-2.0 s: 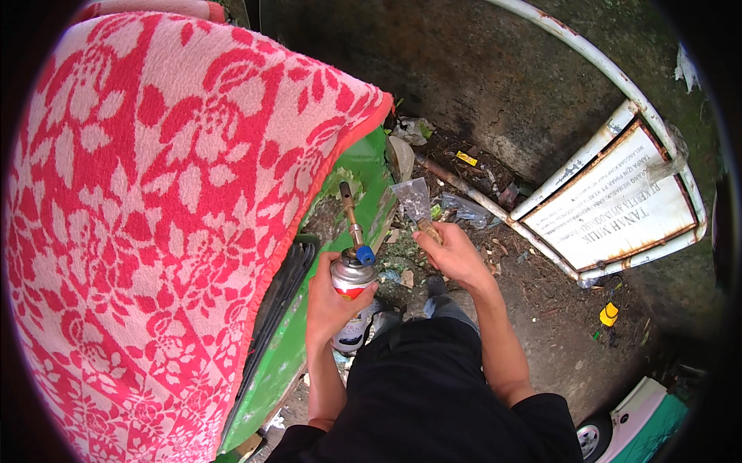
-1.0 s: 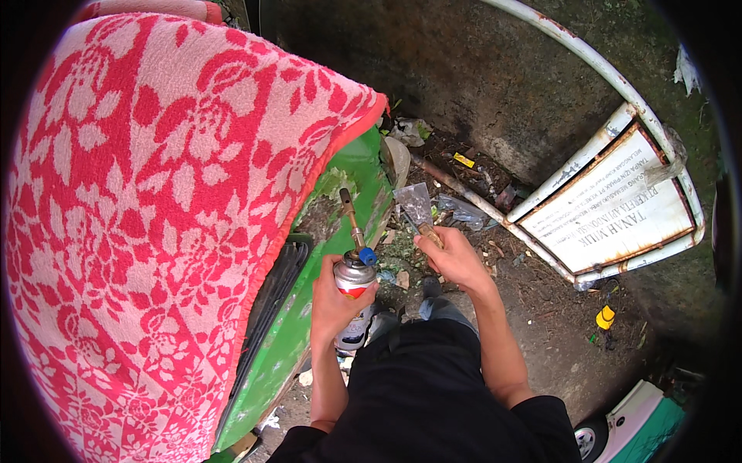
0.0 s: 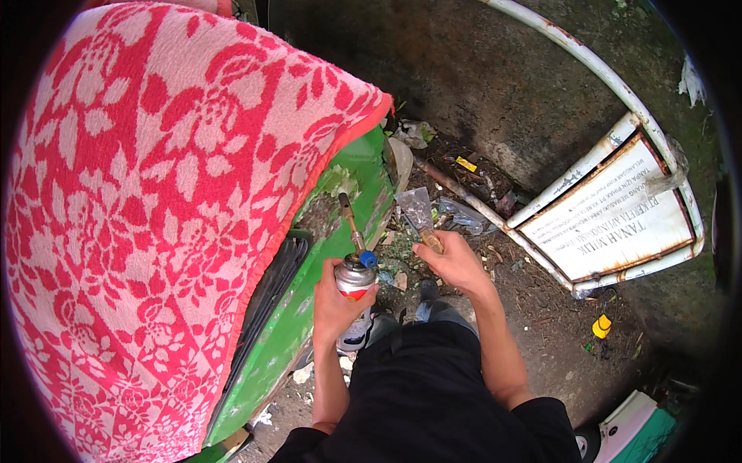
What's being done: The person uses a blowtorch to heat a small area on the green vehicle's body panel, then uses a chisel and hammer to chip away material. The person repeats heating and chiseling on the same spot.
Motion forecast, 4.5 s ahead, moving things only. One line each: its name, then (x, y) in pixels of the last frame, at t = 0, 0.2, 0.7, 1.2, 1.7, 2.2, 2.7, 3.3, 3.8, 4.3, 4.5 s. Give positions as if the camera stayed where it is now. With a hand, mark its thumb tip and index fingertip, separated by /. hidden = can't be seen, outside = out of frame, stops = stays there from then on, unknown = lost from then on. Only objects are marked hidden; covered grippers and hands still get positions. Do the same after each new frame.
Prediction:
gas canister blowtorch: (355, 275) (355, 276) (353, 279) (355, 282) (357, 278) (358, 267) (360, 262) (366, 271) (372, 272) (377, 271) (378, 269)
wooden-handled scraper: (422, 225) (421, 226) (417, 226) (426, 234) (442, 242) (445, 241) (448, 237) (449, 236) (450, 234) stops
left hand: (377, 287)/(347, 264) (377, 288)/(347, 265) (375, 291)/(345, 267) (375, 293)/(348, 271) (378, 289)/(352, 267) (380, 280)/(350, 257) (384, 274)/(352, 252) (389, 282)/(355, 259) (395, 282)/(362, 261) stops
right hand: (416, 247)/(423, 255) (415, 248)/(422, 255) (412, 248)/(422, 257) (424, 251)/(438, 248) (443, 253)/(451, 262) (447, 252)/(456, 263) (451, 249)/(460, 261) (451, 247)/(460, 258) (454, 245)/(462, 257) stops

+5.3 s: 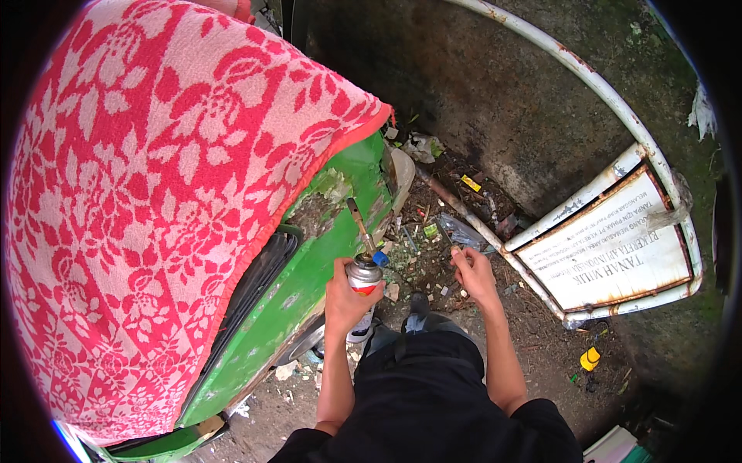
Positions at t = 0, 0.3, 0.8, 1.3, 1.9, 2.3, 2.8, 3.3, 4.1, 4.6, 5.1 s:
wooden-handled scraper: (453, 244) (452, 244) (449, 247) (443, 248) (442, 253) stops
right hand: (453, 250)/(454, 266) (452, 250)/(453, 265) (448, 253)/(451, 267) (443, 254)/(446, 270) (442, 260)/(444, 275) stops

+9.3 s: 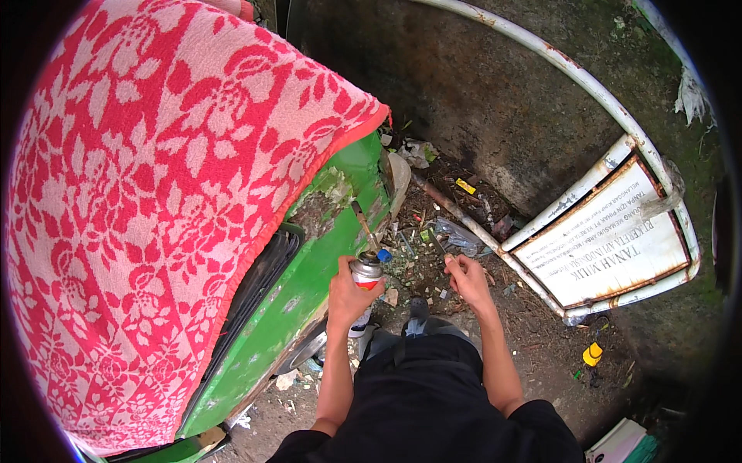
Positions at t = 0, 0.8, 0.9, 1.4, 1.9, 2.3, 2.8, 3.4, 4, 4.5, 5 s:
gas canister blowtorch: (366, 269) (366, 268) (367, 268) (365, 270) (362, 273) (363, 276) (367, 284) (367, 277) stops
right hand: (446, 259)/(449, 274) (447, 257)/(452, 270) (448, 257)/(455, 267) (450, 258)/(462, 261) (447, 258)/(459, 261) (446, 258)/(457, 261) (444, 259)/(455, 261) (443, 258)/(455, 260) (449, 258)/(458, 261) (440, 264)/(450, 265) (438, 263)/(441, 266)

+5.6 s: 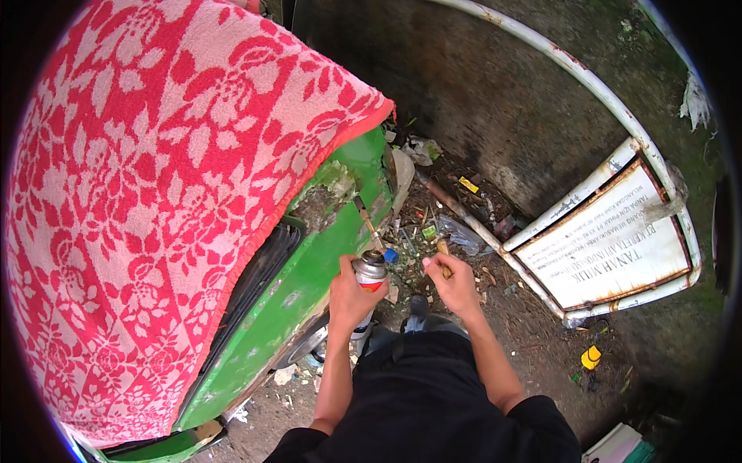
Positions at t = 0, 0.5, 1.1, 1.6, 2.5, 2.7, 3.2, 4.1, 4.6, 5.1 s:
gas canister blowtorch: (371, 270) (405, 272) (436, 274) (381, 323) (280, 453) (271, 446) (239, 425) (230, 455) outside (193, 455)
wooden-handled scraper: (444, 253) (451, 259) (482, 267) (462, 273) (287, 407) (263, 409) (251, 406) outside outside outside
left hand: (388, 281)/(357, 259) (414, 289)/(389, 261) (442, 292)/(421, 261) (397, 335)/(371, 308) (296, 449)/(276, 446) (285, 444)/(266, 439) (254, 429)/(236, 416) (240, 462)/(231, 448) outside/(223, 462) (200, 461)/(197, 451)
right hand: (426, 262)/(430, 269) (428, 266)/(438, 272) (463, 266)/(463, 284) (458, 280)/(453, 291) (299, 403)/(305, 398) (277, 406)/(282, 400) (262, 403)/(270, 403) outside outside outside

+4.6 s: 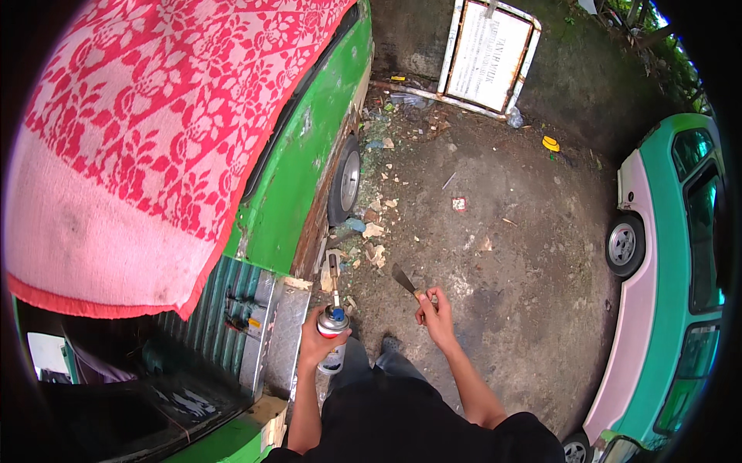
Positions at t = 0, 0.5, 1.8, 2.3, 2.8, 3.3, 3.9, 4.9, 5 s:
gas canister blowtorch: (333, 322) (259, 385) (207, 359) (214, 358) stops
wooden-handled scraper: (414, 291) (320, 356) (234, 338) stops
left hand: (351, 333)/(332, 312) (283, 390)/(269, 369) (226, 358)/(213, 355) (234, 356)/(217, 354) (234, 356)/(219, 351) (234, 357)/(214, 357) (252, 350)/(245, 350) (256, 323)/(252, 329) (254, 322)/(252, 327)
right hand: (420, 296)/(427, 301) (342, 352)/(347, 356) (246, 340)/(253, 339) (252, 340)/(253, 337) (261, 337)/(262, 335) (260, 330)/(261, 328) (255, 315)/(255, 312) (254, 302)/(253, 293) (253, 302)/(252, 293)

